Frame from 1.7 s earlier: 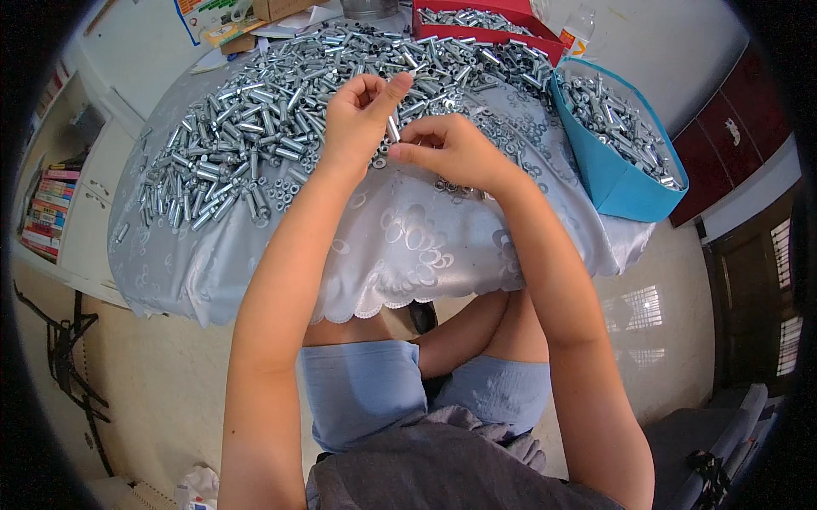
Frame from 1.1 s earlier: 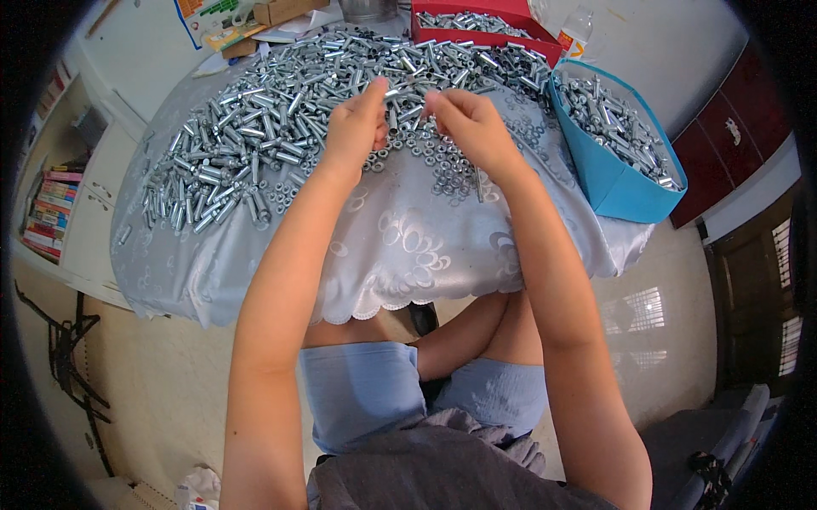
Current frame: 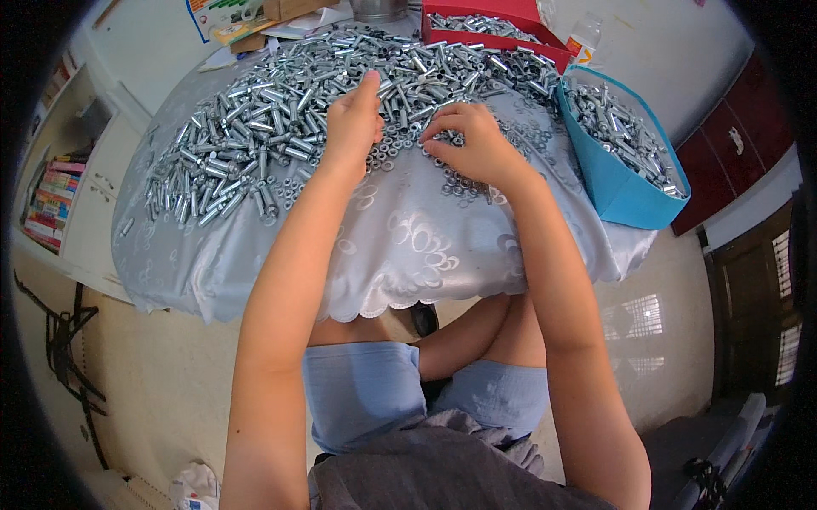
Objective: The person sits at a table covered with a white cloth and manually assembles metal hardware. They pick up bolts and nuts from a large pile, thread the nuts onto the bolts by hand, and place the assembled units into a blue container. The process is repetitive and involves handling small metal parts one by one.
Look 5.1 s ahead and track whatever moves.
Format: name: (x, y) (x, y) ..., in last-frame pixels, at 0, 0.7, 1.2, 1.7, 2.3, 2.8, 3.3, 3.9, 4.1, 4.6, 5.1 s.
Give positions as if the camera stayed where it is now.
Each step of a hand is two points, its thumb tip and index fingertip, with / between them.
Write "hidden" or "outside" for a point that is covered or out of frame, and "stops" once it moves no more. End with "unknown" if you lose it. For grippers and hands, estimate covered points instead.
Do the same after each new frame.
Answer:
silver sleeve anchor bolt: (382, 88) (370, 85) (376, 85) (378, 85) (405, 100) (412, 103) (416, 106) (406, 97) (405, 98) (409, 102) (418, 108)
small flat washer: hidden hidden hidden (398, 161) (434, 98) (434, 101) (428, 104) hidden hidden hidden hidden
small lock washer: hidden hidden hidden hidden hidden hidden hidden (440, 153) (442, 155) (443, 101) (443, 102)
left hand: (377, 74)/(368, 108) (362, 72)/(354, 107) (370, 73)/(361, 107) (372, 73)/(362, 107) (402, 86)/(381, 116) (409, 87)/(390, 119) (415, 88)/(392, 122) (403, 82)/(382, 117) (401, 83)/(382, 117) (407, 87)/(387, 118) (416, 91)/(395, 121)
right hand: (434, 147)/(428, 138) (415, 171)/(409, 159) (412, 174)/(407, 161) (411, 173)/(408, 165) (437, 95)/(434, 110) (438, 93)/(435, 107) (433, 104)/(429, 107) (456, 154)/(452, 146) (455, 161)/(453, 154) (447, 106)/(444, 102) (446, 104)/(443, 101)

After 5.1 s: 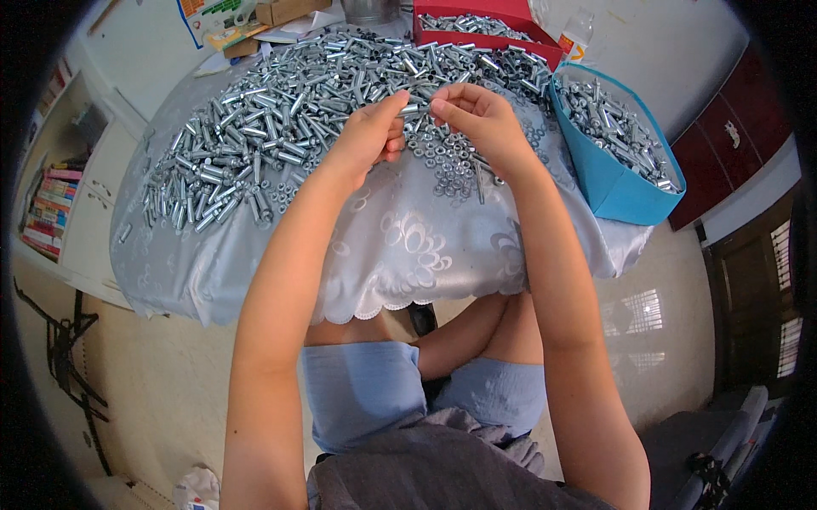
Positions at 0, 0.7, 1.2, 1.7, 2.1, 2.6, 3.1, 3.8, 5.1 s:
small hex nut: hidden hidden hidden (411, 152) (415, 127) (416, 112) (426, 107) stops
right hand: (436, 105)/(433, 102) (422, 113)/(424, 112) (433, 165)/(432, 150) (418, 160)/(423, 150) (423, 134)/(426, 128) (424, 116)/(421, 111) (432, 105)/(428, 103) (434, 106)/(427, 104) (421, 120)/(429, 115)

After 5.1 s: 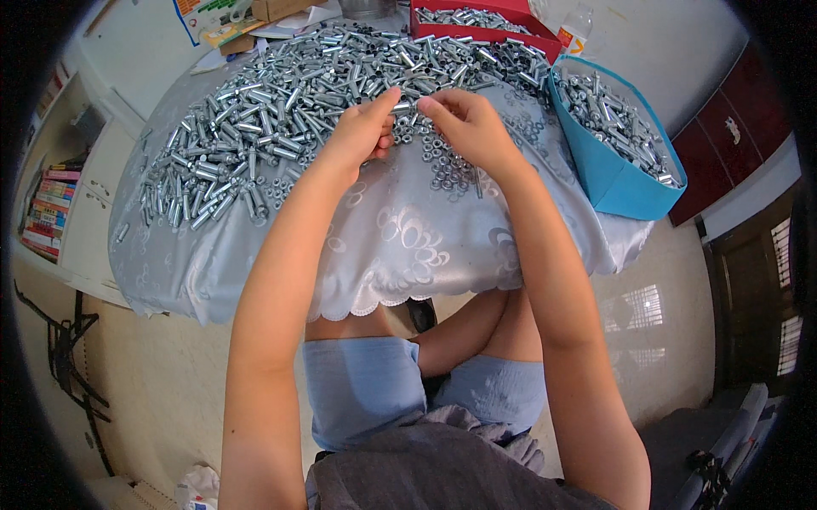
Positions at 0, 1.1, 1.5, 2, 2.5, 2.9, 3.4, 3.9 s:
silver sleeve anchor bolt: (403, 107) (410, 111) (404, 110) (405, 110) (405, 107) (414, 109) (412, 109) (387, 77)
left hand: (400, 89)/(378, 123) (407, 93)/(388, 124) (403, 89)/(385, 123) (402, 91)/(387, 125) (400, 86)/(395, 119) (408, 92)/(403, 125) (403, 89)/(395, 126) (383, 73)/(403, 100)
right hand: (417, 114)/(426, 109) (421, 110)/(430, 110) (415, 116)/(425, 114) (418, 109)/(424, 121) (417, 110)/(428, 139) (423, 99)/(433, 133) (424, 93)/(435, 132) (496, 64)/(477, 90)

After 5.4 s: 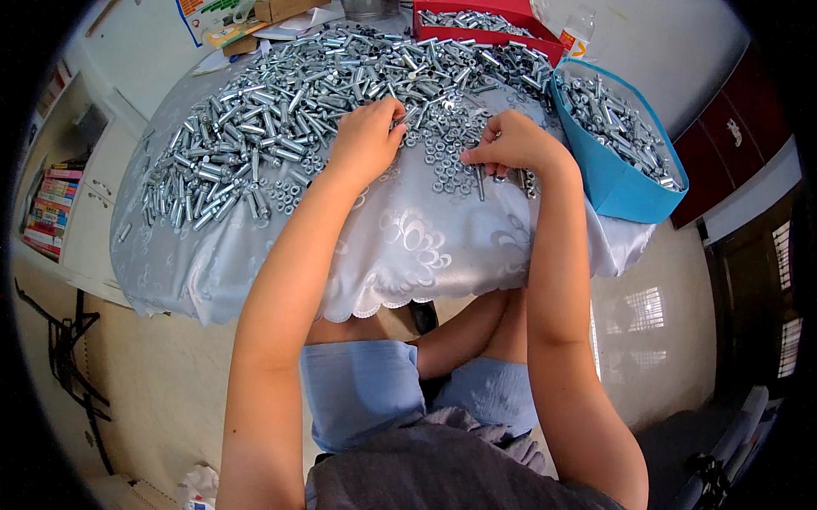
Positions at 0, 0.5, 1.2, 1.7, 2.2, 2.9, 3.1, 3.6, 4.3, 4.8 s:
silver anchor sleeve: hidden hidden (399, 95) (420, 107) (423, 113) (364, 79) (371, 81) (386, 90) (399, 98) (399, 97)
silver threaded bolt: (477, 154) (469, 117) (447, 97) (418, 107) (423, 113) (369, 77) (375, 78) (392, 87) (406, 97) (405, 96)
left hand: (403, 127)/(399, 117) (414, 132)/(408, 120) (405, 99)/(406, 96) (426, 114)/(420, 102) (429, 121)/(426, 108) (352, 72)/(357, 110) (355, 72)/(359, 108) (374, 80)/(374, 112) (387, 88)/(382, 114) (385, 86)/(391, 117)
right hand: (469, 161)/(491, 157) (460, 125)/(460, 128) (472, 86)/(458, 92) (449, 91)/(433, 98) (442, 86)/(417, 119) (447, 103)/(449, 101) (445, 128)/(442, 119) (441, 138)/(442, 132) (437, 129)/(432, 121) (434, 140)/(432, 134)

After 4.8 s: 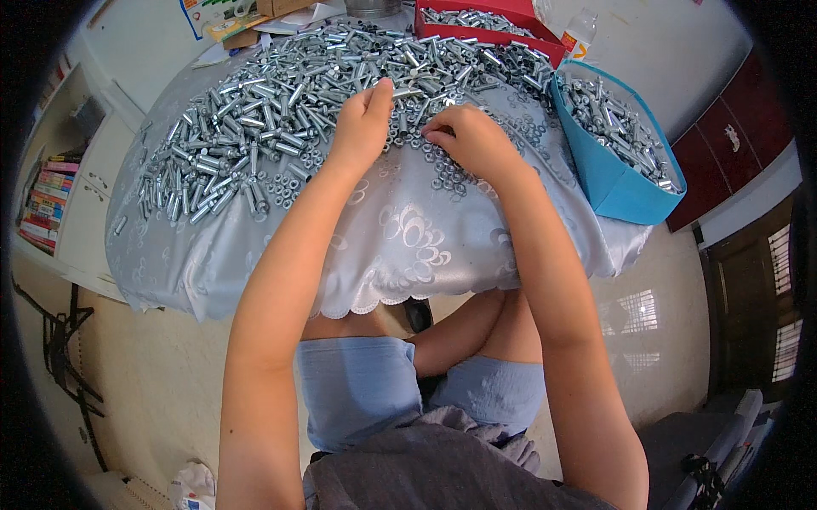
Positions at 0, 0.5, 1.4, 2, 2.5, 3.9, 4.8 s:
silver anchor sleeve: (400, 93) (404, 98) (411, 97) (411, 97) (378, 87) (411, 101) hidden
silver threaded bolt: (406, 92) (411, 98) (418, 96) (416, 96) (384, 85) (417, 100) hidden
small flat washer: (424, 133) (428, 117) (432, 95) (425, 95) hidden hidden hidden
left hand: (386, 81)/(391, 113) (391, 86)/(394, 116) (401, 86)/(398, 115) (401, 85)/(391, 118) (376, 77)/(367, 107) (407, 87)/(386, 118) unknown
right hand: (434, 137)/(432, 131) (433, 121)/(434, 113) (434, 105)/(432, 92) (431, 99)/(430, 91) (430, 131)/(428, 120) (443, 92)/(431, 92) (429, 102)/(433, 91)

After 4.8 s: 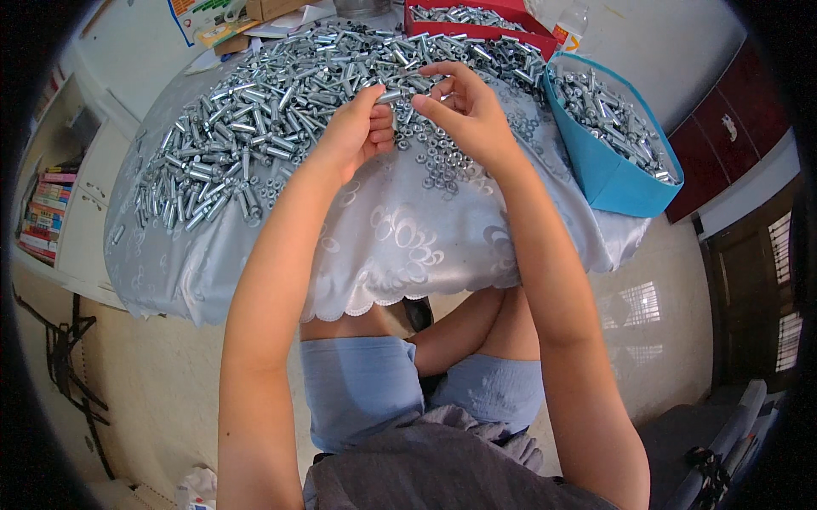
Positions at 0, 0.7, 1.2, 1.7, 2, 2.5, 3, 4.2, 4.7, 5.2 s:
silver anchor sleeve: hidden (394, 99) (393, 99) (399, 105) (398, 105) (399, 102) (397, 103) (429, 159) hidden hidden
silver threaded bolt: hidden (400, 98) (399, 99) (404, 104) (403, 105) (404, 102) (402, 102) (435, 162) hidden hidden
small hex nut: (420, 88) (416, 97) (416, 97) (419, 103) (417, 102) (420, 101) (418, 100) (445, 168) hidden hidden
right hand: (417, 100)/(421, 89) (418, 102)/(425, 101) (417, 112)/(419, 94) (426, 91)/(434, 106) (418, 105)/(427, 109) (420, 108)/(423, 108) (427, 90)/(436, 108) (468, 62)/(447, 93) (457, 70)/(447, 95) (421, 125)/(409, 118)

